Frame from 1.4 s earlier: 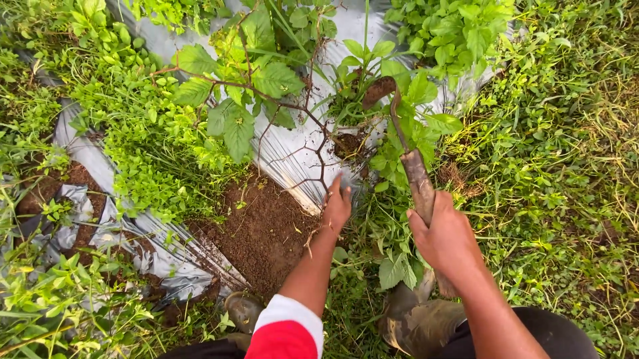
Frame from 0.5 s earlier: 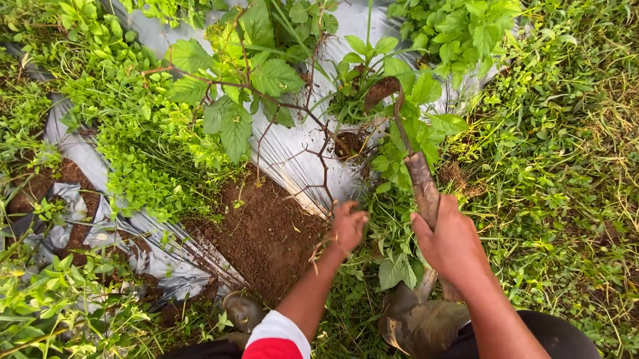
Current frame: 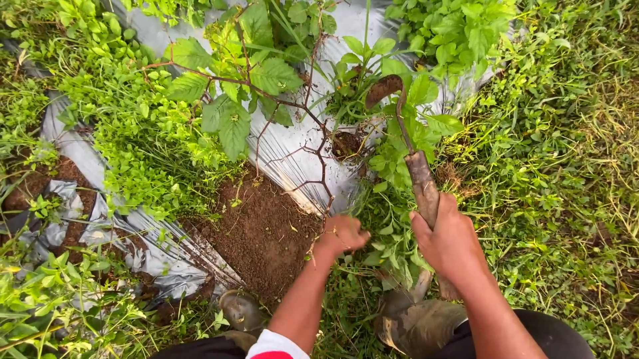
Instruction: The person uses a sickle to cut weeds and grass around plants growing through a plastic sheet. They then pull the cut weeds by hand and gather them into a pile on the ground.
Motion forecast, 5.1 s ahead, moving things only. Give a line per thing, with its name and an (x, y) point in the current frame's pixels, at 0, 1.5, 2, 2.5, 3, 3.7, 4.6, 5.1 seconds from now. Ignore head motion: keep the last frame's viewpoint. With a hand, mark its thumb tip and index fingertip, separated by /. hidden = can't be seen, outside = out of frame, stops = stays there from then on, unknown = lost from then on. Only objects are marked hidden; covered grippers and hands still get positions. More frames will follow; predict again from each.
sickle with wooden handle: (416, 164) (415, 168) (415, 167) (415, 166) (412, 168) (443, 160) (547, 155) (486, 175)
bunch of broad-leaved weeds: (411, 135) (411, 135) (411, 135) (411, 135) (411, 135) (411, 135) (424, 248) (410, 245)
left hand: (370, 239)/(355, 244) (357, 175)/(361, 176) (356, 189)/(362, 194) (342, 154)/(346, 149) (334, 141)/(340, 146) (421, 258)/(416, 248) (418, 210)/(434, 191) (392, 188)/(379, 161)
right hand: (410, 225)/(430, 215) (411, 224)/(430, 214) (412, 224)/(430, 214) (411, 220)/(431, 213) (412, 222)/(427, 217) (427, 218)/(452, 210) (511, 211)/(523, 217) (480, 217)/(489, 219)

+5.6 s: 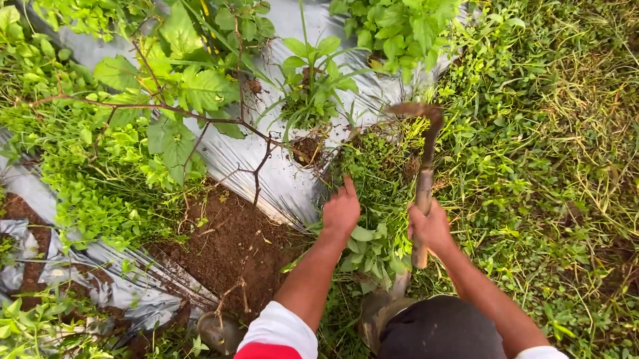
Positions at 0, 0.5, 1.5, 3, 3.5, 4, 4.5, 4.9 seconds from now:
sickle with wooden handle: (425, 177) (418, 187) (446, 164) (413, 178) (414, 197) (409, 200) (405, 206) (466, 175)
clump of grass with roots: (374, 174) (374, 174) (374, 174) (374, 174) (376, 188) (376, 188) (388, 192) (383, 187)
left hand: (352, 201)/(348, 180) (351, 205)/(347, 184) (350, 211)/(349, 190) (381, 200)/(368, 160) (365, 207)/(361, 196) (373, 209)/(362, 193) (373, 175)/(381, 152) (364, 200)/(371, 187)
right hand: (411, 209)/(412, 212) (423, 223)/(425, 212) (419, 206)/(422, 202) (423, 213)/(424, 207) (426, 230)/(425, 219) (414, 238)/(415, 227) (407, 243)/(409, 235) (429, 213)/(431, 205)

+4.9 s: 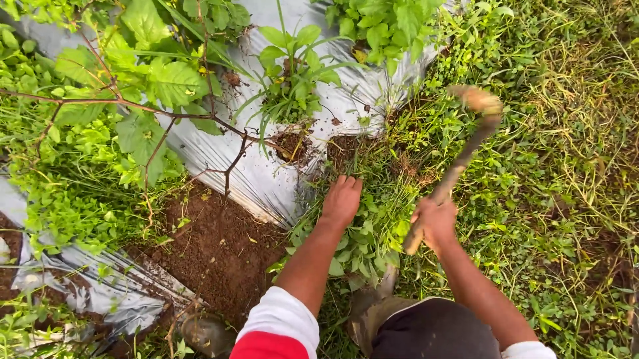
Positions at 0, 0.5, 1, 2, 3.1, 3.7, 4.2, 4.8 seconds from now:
sickle with wooden handle: (456, 170) (455, 170) (401, 200) (500, 198) (421, 201) (400, 213) (399, 211) (428, 203)
bunch of broad-leaved weeds: (361, 246) (361, 249) (355, 254) (352, 254) (352, 254) (352, 254) (352, 254) (346, 264)
clump of grass with roots: (371, 182) (370, 184) (363, 191) (378, 195) (378, 195) (379, 197) (376, 198) (375, 207)
left hand: (353, 195)/(360, 181) (351, 202)/(357, 191) (345, 228)/(358, 208) (302, 288)/(318, 264) (378, 177)/(379, 158) (355, 191)/(364, 179) (349, 200)/(359, 187) (350, 206)/(362, 197)
right hand: (418, 209)/(420, 201) (421, 213)/(425, 193) (412, 237)/(417, 228) (496, 247)/(510, 236) (410, 237)/(414, 236) (405, 237)/(407, 232) (402, 245)/(405, 239) (421, 237)/(424, 231)

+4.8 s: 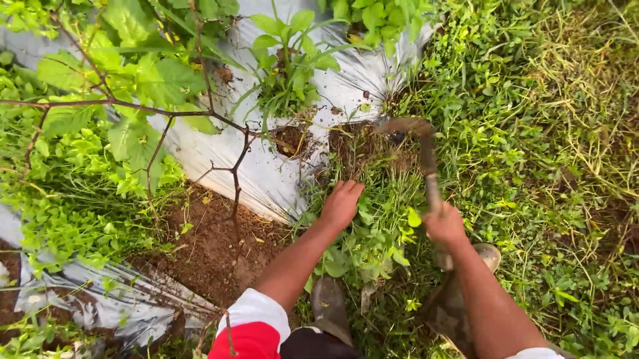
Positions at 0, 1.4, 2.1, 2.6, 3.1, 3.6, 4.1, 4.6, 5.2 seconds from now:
sickle with wooden handle: (431, 182) (456, 147) (406, 165) (402, 182) (466, 138) (463, 152) (428, 184) (410, 211) (413, 208)
bunch of broad-leaved weeds: (354, 251) (328, 254) (310, 273) stops
clump of grass with roots: (377, 191) (378, 191) (373, 181) (377, 189) (384, 196) (383, 201) (380, 204) (377, 215) (375, 218)
left hand: (352, 192)/(363, 182) (367, 206)/(365, 183) (378, 200)/(376, 190) (375, 213)/(379, 203) (373, 222)/(378, 209) (370, 231)/(377, 215) (375, 236)/(377, 223) (370, 239)/(376, 230) (367, 248)/(375, 238)
right hand: (427, 217)/(429, 210) (442, 187)/(443, 180) (426, 192)/(428, 186) (423, 199)/(419, 194) (440, 185)/(441, 184) (453, 190)/(454, 186) (442, 222)/(446, 214) (437, 241)/(436, 231) (432, 245)/(432, 234)

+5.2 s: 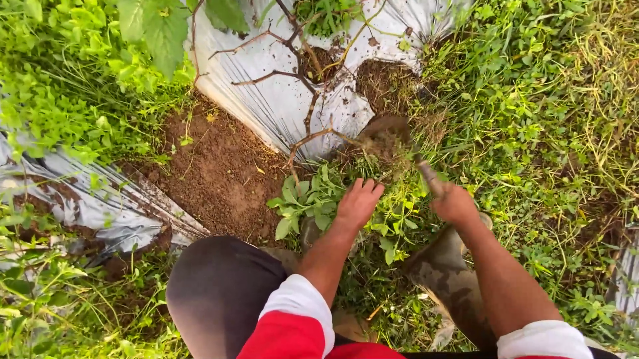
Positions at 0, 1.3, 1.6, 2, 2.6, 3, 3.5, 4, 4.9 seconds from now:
sickle with wooden handle: (423, 168) (442, 154) (475, 133) (490, 118) (455, 147) (484, 129) (482, 133) (414, 186) (443, 157)
clump of grass with roots: (384, 170) (388, 175) (392, 170) (397, 171) (398, 174) (394, 177) (391, 182) (385, 191) (390, 191)
left hand: (369, 199)/(379, 191) (378, 206)/(360, 178) (380, 211)/(373, 180) (380, 213)/(378, 183) (380, 215)/(378, 185) (382, 217)/(377, 185) (379, 225)/(380, 194) (368, 172)/(357, 164) (366, 192)/(358, 185)
right hand: (434, 205)/(435, 196) (454, 189)/(459, 183) (456, 170)/(459, 165) (459, 163)/(464, 159) (459, 179)/(455, 176) (455, 173)/(456, 170) (451, 176)/(451, 181) (426, 217)/(428, 212) (464, 194)/(462, 188)

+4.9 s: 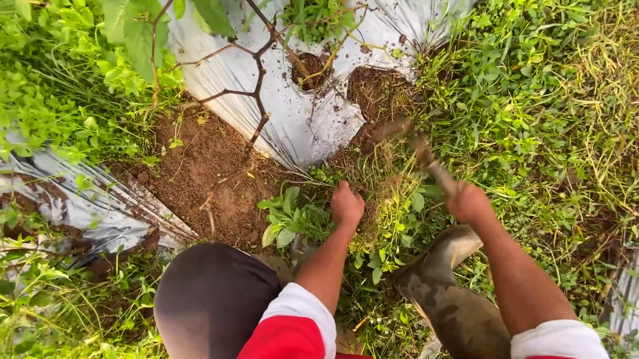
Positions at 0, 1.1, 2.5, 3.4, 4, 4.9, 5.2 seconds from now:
sickle with wooden handle: (433, 166) (423, 172) (392, 208) (429, 190) (383, 219) (411, 199) (415, 193)
clump of grass with roots: (379, 197) (374, 202) (369, 220) (368, 217) (363, 218) stops
left hand: (356, 198)/(348, 191) (363, 192)/(334, 180) (352, 181)/(325, 181) (354, 207)/(346, 203) (351, 213)/(347, 212) (346, 207)/(333, 193) (334, 178)/(314, 163)
right hand: (454, 204)/(453, 197) (430, 210)/(435, 200) (411, 236)/(402, 209) (407, 228)/(411, 228) (405, 248)/(407, 238) (419, 236)/(430, 230) (417, 227)/(430, 225)

